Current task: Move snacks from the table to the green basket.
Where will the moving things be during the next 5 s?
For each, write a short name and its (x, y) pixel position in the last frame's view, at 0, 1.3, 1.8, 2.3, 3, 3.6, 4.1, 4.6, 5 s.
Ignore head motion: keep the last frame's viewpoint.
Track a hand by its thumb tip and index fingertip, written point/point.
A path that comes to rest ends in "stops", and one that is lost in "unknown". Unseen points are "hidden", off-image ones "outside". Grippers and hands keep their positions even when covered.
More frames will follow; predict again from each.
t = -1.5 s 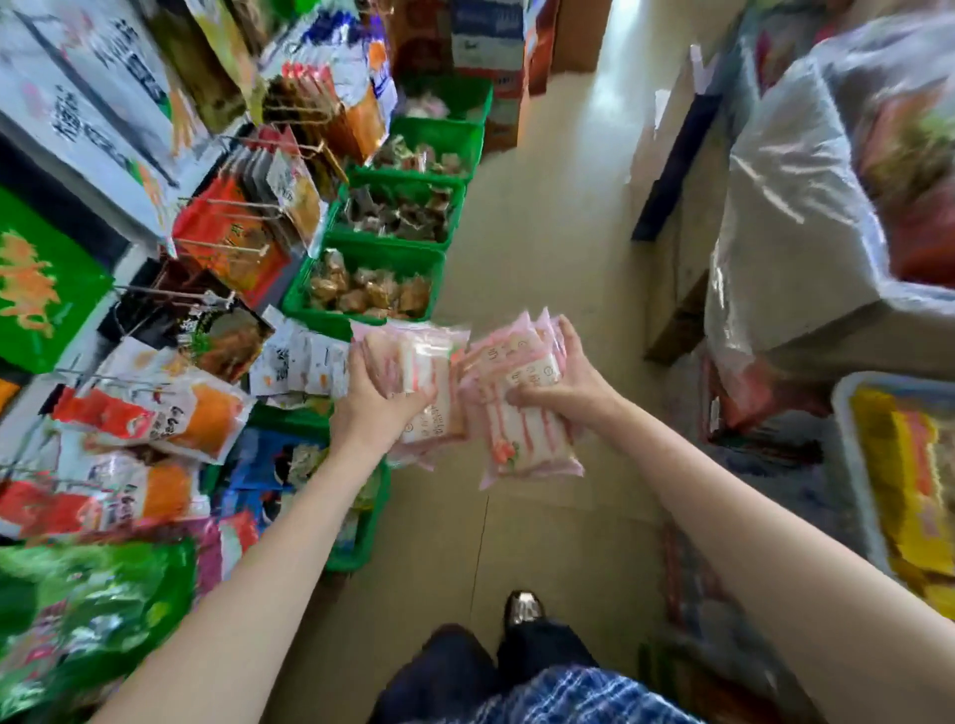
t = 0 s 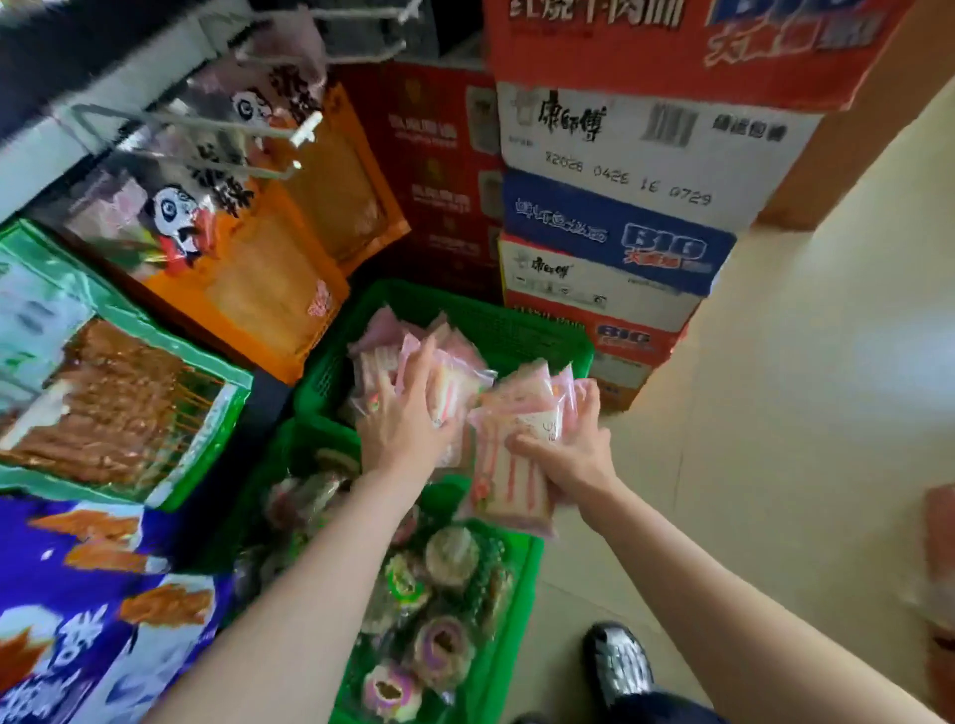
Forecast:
bunch of pink wrapped cakes: (425, 388) (425, 357) hidden hidden hidden hidden hidden hidden hidden
bunch of pink wrapped cakes: (519, 445) (549, 379) hidden hidden hidden hidden hidden hidden hidden
left hand: (453, 400)/(424, 330) (743, 478)/(751, 419) unknown
right hand: (499, 436)/(571, 382) outside unknown

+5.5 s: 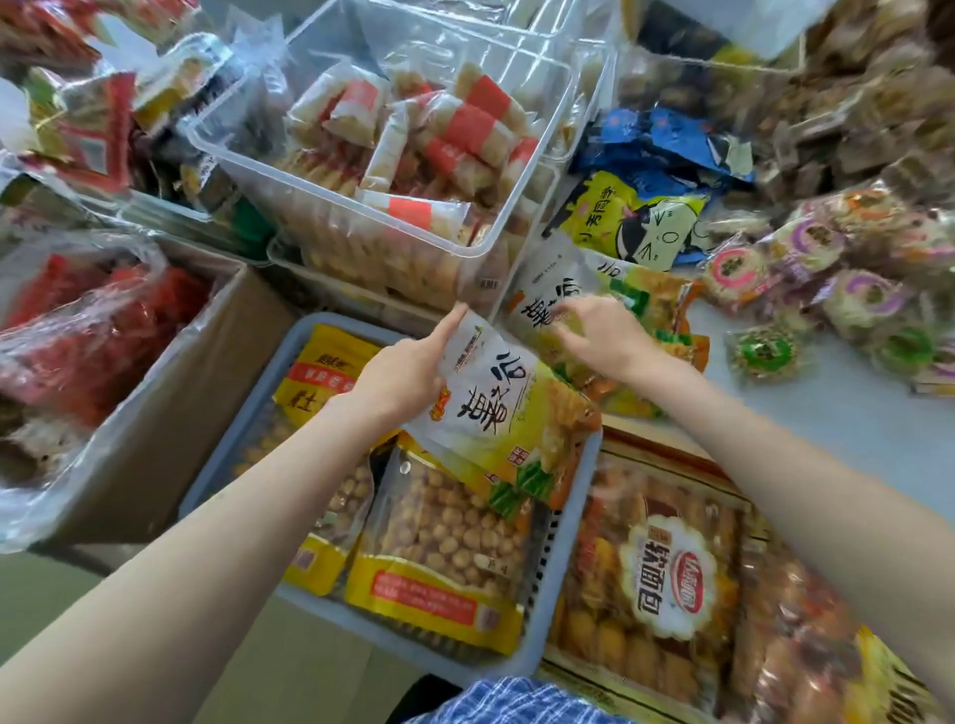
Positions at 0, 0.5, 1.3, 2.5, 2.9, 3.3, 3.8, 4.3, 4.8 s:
bunch of white and yellow chip bags: (500, 415) (492, 418) (469, 513) (509, 432) (512, 442) (523, 450) (509, 440) stops
white and green chip bag: hidden hidden (564, 375) (587, 326) (672, 349) (696, 469) (650, 417) (650, 417) (659, 429)
left hand: (435, 371)/(457, 290) (416, 391)/(441, 316) (448, 466)/(451, 371) (467, 354)/(542, 300) (469, 364)/(532, 313) (488, 371)/(550, 319) (471, 353)/(525, 304) stops
right hand: (548, 319)/(548, 300) (577, 265)/(583, 252) (486, 442)/(509, 402) (596, 343)/(594, 276) (680, 342)/(678, 310) (651, 423)/(644, 359) (595, 346)/(576, 326) (590, 358)/(589, 344) (620, 398)/(611, 365)

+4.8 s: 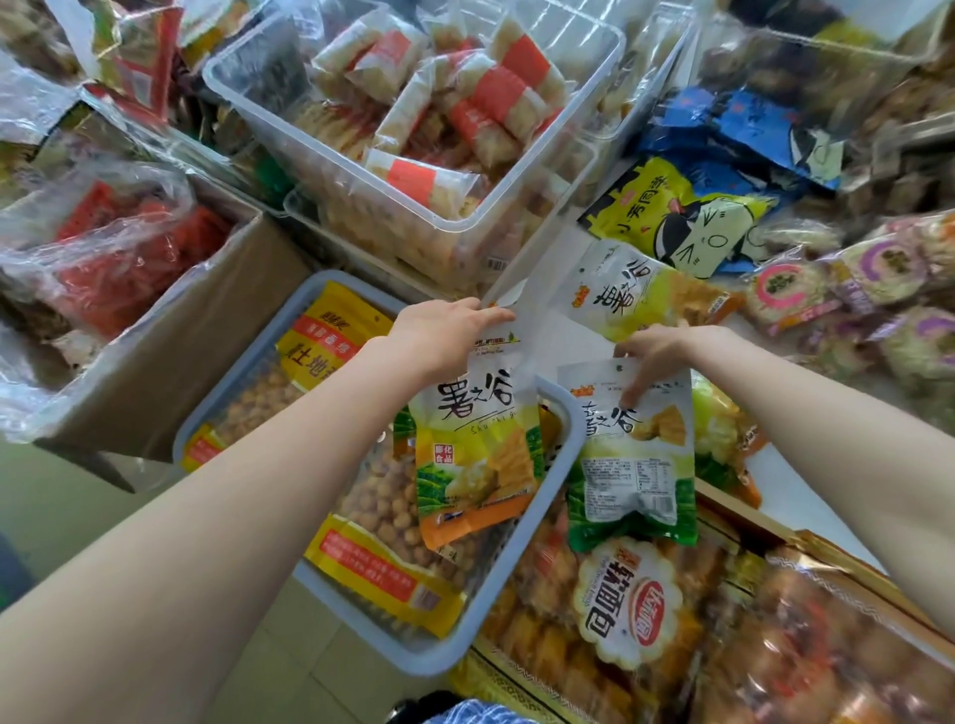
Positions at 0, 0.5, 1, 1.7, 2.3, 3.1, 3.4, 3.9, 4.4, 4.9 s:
bunch of white and yellow chip bags: (477, 425) (473, 438) (276, 473) outside outside outside outside outside outside outside
white and green chip bag: (630, 451) (649, 372) (457, 421) outside outside outside outside outside outside hidden
white, yellow and orange chip bag: (645, 296) (762, 385) (662, 414) hidden hidden hidden hidden hidden hidden hidden
left hand: (454, 330)/(520, 290) (442, 341)/(518, 296) (233, 403)/(264, 346) outside outside outside outside outside outside outside
right hand: (617, 409)/(618, 371) (648, 310)/(651, 285) (499, 252)/(494, 249) outside outside outside outside outside outside outside

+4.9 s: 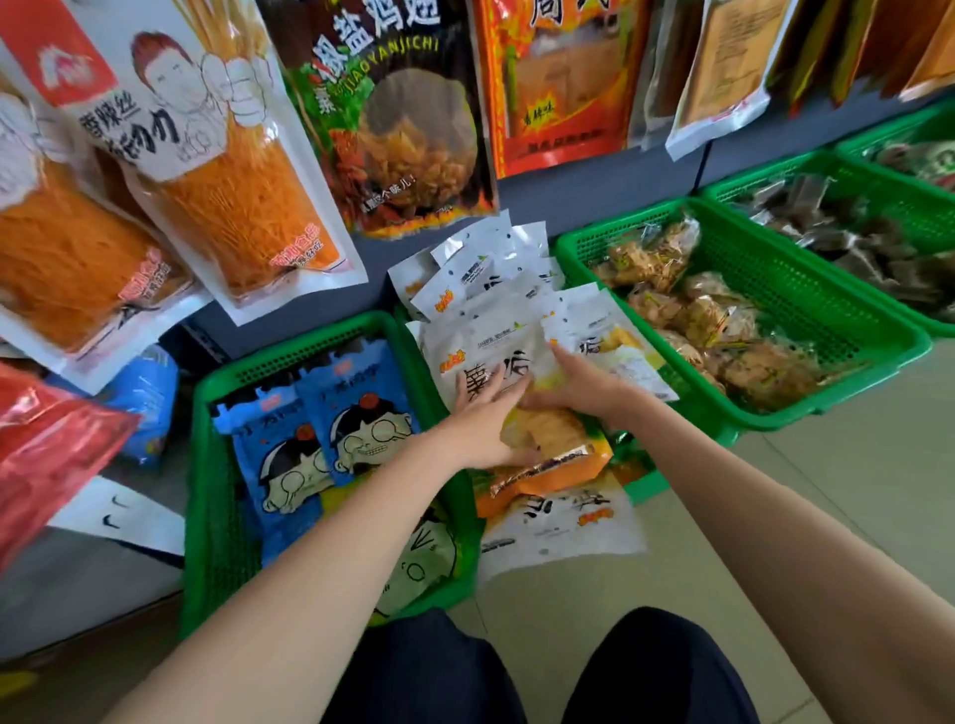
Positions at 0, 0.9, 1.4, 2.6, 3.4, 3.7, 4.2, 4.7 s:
bunch of white and yellow chip bags: (515, 388) (503, 375) (503, 375) (492, 381) (494, 305) stops
left hand: (548, 454)/(530, 368) (584, 557)/(573, 456) (536, 472)/(547, 446) (527, 483)/(532, 374) (590, 338)/(597, 310) unknown
right hand: (512, 401)/(530, 349) (610, 431)/(623, 322) (633, 434)/(643, 336) (581, 430)/(599, 335) (816, 432)/(830, 357) unknown

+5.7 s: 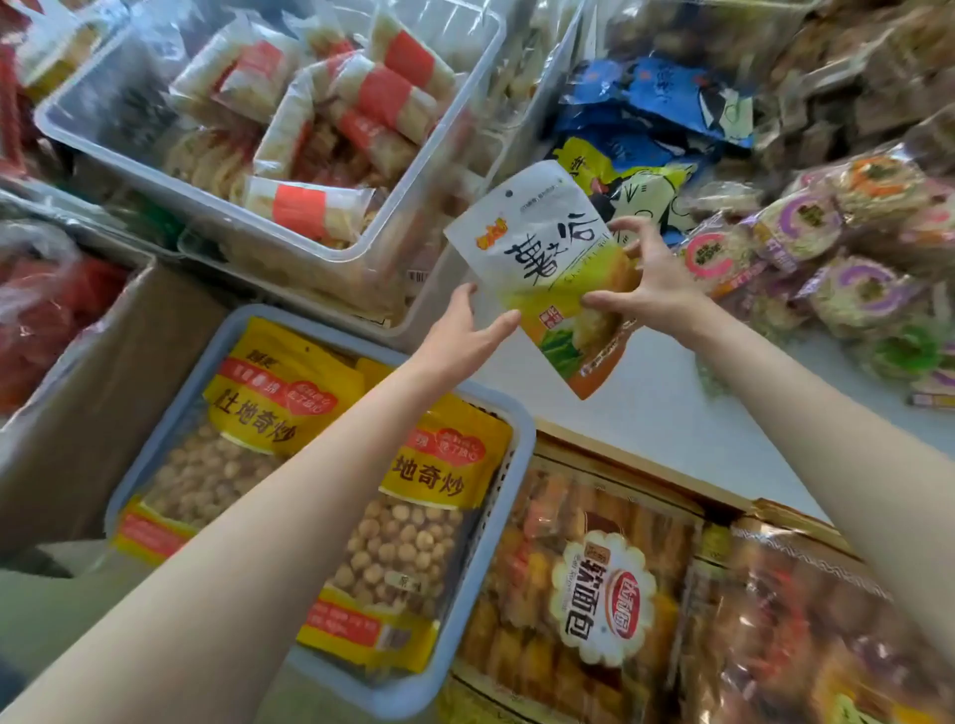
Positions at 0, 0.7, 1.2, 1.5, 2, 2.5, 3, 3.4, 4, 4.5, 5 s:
white, yellow and orange chip bag: (552, 276) outside outside outside outside outside outside hidden hidden hidden hidden
yellow cartoon snack bag: (627, 187) (627, 187) (627, 187) (627, 187) (627, 187) (627, 187) (627, 187) (627, 187) (627, 187) (594, 218) (573, 241)
blue cartoon snack bag: hidden hidden hidden hidden hidden hidden hidden hidden hidden (642, 152) (640, 194)
left hand: (523, 311)/(480, 279) outside outside outside outside outside outside outside (348, 434)/(384, 381) (506, 301)/(533, 257) (513, 289)/(529, 248)
right hand: (580, 297)/(603, 225) outside outside outside outside outside outside outside (549, 377)/(565, 301) (620, 233)/(651, 175) (589, 225)/(609, 185)

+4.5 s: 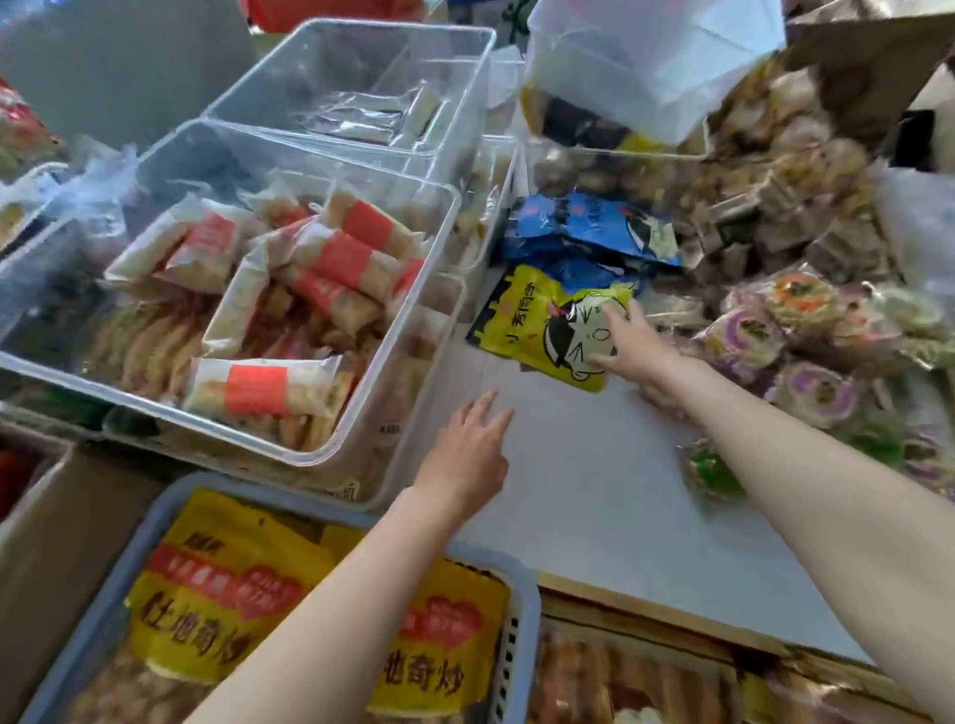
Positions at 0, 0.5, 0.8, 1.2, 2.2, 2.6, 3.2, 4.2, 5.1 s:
yellow cartoon snack bag: (549, 328) (532, 342) (519, 432) (515, 458) (517, 457) (516, 455) (506, 475) (517, 439) (541, 442)
blue cartoon snack bag: (594, 284) (596, 316) (574, 381) (577, 391) (575, 389) (580, 385) hidden (541, 387) (551, 376)
bunch of blue cartoon snack bags: (604, 231) (604, 231) (604, 231) (602, 248) (613, 235) (627, 303) (603, 400) (646, 501) (656, 511)
left hand: (490, 446)/(511, 395) (491, 421)/(500, 376) (538, 429)/(528, 371) (555, 440)/(551, 374) (553, 438)/(547, 369) (556, 399)/(535, 367) (520, 412)/(484, 383) (534, 480)/(511, 454) (520, 421)/(496, 379)
right hand: (586, 357)/(605, 301) (552, 345)/(563, 305) (552, 396)/(552, 365) (625, 289)/(601, 225) (595, 256)/(584, 253) (620, 304)/(603, 305) (575, 393)/(563, 323) (579, 446)/(600, 431) (611, 441)/(619, 433)

